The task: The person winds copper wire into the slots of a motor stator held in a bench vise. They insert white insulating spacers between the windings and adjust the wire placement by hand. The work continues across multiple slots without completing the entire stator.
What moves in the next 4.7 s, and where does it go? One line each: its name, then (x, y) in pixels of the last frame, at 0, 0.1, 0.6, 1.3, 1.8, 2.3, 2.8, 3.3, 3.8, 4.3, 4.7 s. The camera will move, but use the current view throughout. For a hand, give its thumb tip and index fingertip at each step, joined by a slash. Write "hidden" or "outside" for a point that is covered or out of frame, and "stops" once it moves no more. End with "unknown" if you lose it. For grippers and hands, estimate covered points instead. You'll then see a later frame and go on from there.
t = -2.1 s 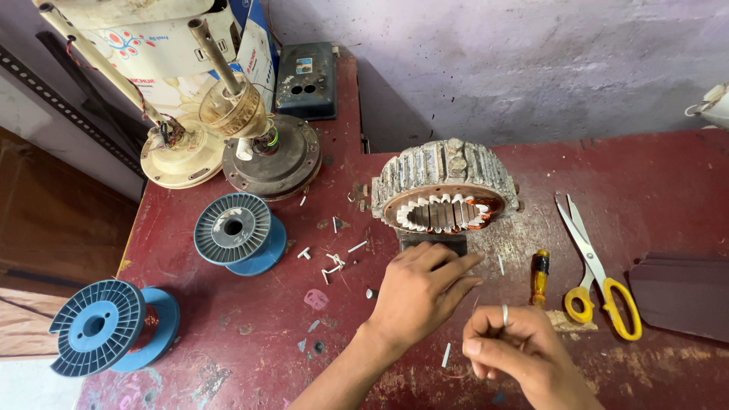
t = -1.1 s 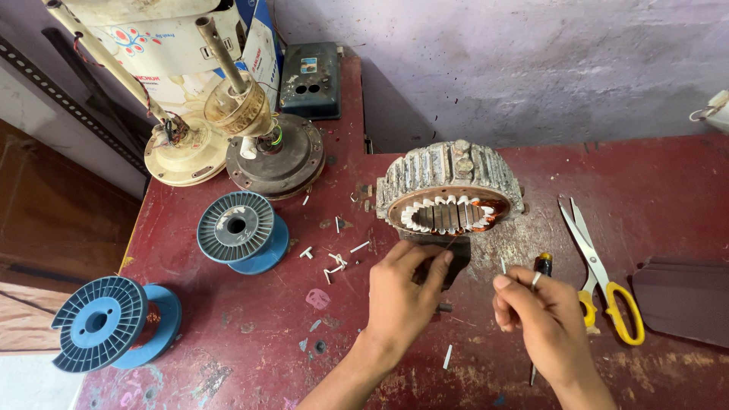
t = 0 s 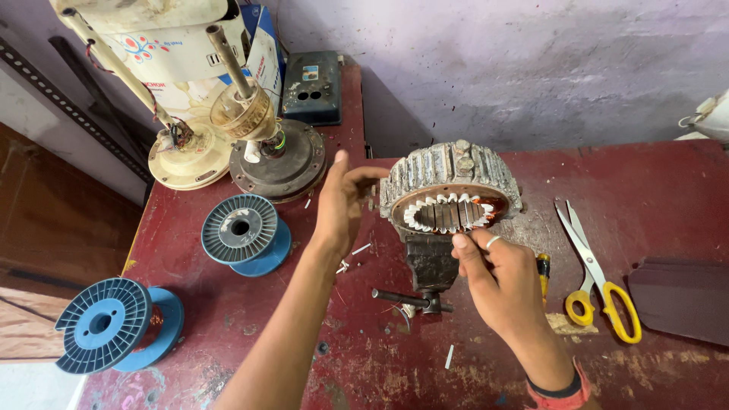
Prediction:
left hand: (341, 154)/(387, 173) (356, 144)/(409, 172) (393, 143)/(419, 176) (399, 151)/(418, 172) (398, 151)/(418, 169) (393, 148)/(410, 172) (395, 153)/(409, 168) (406, 164)/(423, 174) (417, 174)/(428, 169) (419, 168)/(431, 170) (386, 234)/(369, 160)
right hand: (458, 237)/(458, 253) (456, 235)/(458, 249) (455, 226)/(467, 237) (449, 235)/(454, 243) (427, 246)/(434, 233) (433, 245)/(441, 239) (436, 244)/(443, 238) (437, 245)/(446, 240) (449, 242)/(450, 242) (454, 243)/(451, 253) (460, 240)/(456, 252)

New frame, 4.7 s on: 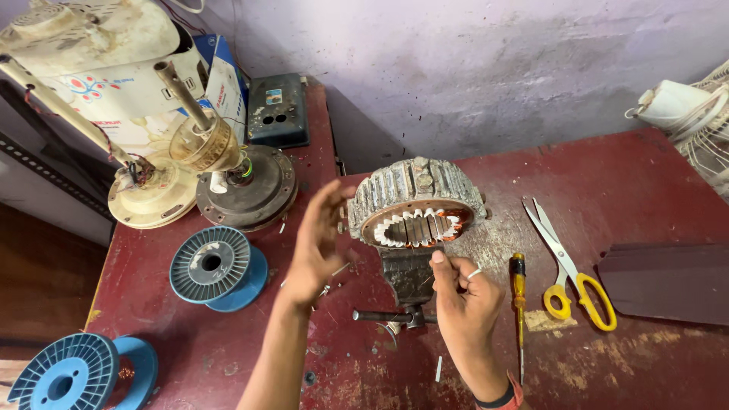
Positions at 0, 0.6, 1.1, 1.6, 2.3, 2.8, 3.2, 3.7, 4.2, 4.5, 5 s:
thin copper wire strand: (436, 239) (434, 243) (422, 241) (425, 248) (424, 241) (425, 245) (425, 246) (423, 265) (420, 273) (423, 251) (425, 248)
left hand: (363, 260)/(340, 185) (417, 252)/(356, 207) (429, 275)/(395, 273) (420, 263)/(414, 272) (416, 257)/(411, 266) (428, 262)/(411, 269) (424, 266)/(410, 274) (426, 293)/(417, 304) (420, 317)/(409, 315) (425, 298)/(419, 257) (418, 293)/(420, 251)
right hand: (437, 259)/(435, 270) (463, 260)/(456, 273) (447, 166)/(436, 165) (437, 177)/(425, 176) (435, 179)/(422, 177) (433, 180)/(420, 178) stops

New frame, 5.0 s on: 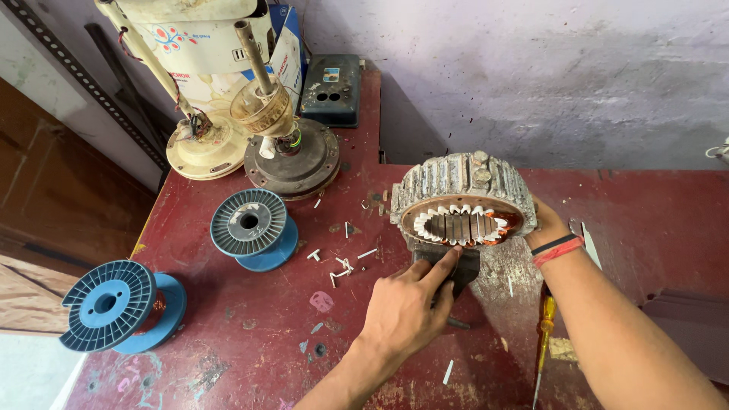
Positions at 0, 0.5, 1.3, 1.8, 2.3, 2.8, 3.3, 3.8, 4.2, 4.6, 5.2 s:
thin copper wire strand: (460, 245) (457, 247) (464, 264) (469, 269) (469, 269) (467, 266) (467, 253) (475, 243) (468, 237) stops
left hand: (447, 286)/(456, 246) (440, 289)/(449, 245) (451, 299)/(458, 289) (471, 304)/(479, 300) (475, 312)/(481, 307) (468, 326)/(469, 323) (466, 356)/(460, 326) (427, 251)/(385, 172) (449, 250)/(448, 205) stops
right hand: (475, 178)/(462, 171) (475, 177)/(461, 170) (477, 177)/(462, 168) (481, 175)/(467, 167) (485, 171)/(473, 165) (482, 179)/(471, 174) (540, 191)/(508, 182) (491, 252)/(484, 195) (464, 246)/(462, 210) (467, 251)/(466, 209) (491, 243)/(511, 171)

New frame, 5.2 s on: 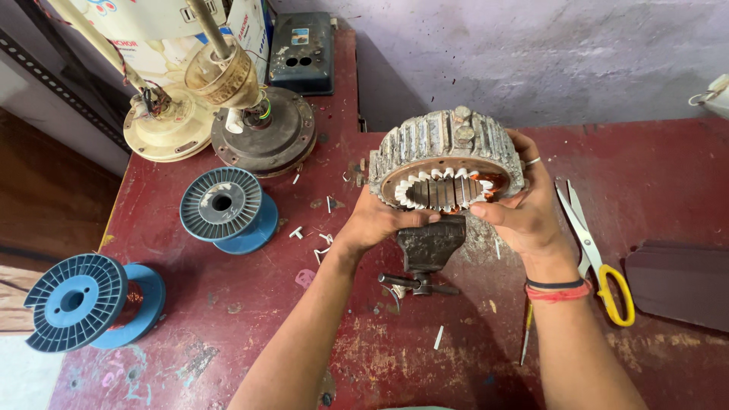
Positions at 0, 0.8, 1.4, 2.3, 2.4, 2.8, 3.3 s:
right hand: (479, 209)/(498, 130) (454, 219)/(460, 172) (461, 232)/(471, 227) (454, 311)/(484, 275) (467, 276)/(514, 218) (450, 221)/(453, 179) (498, 236)/(491, 196)

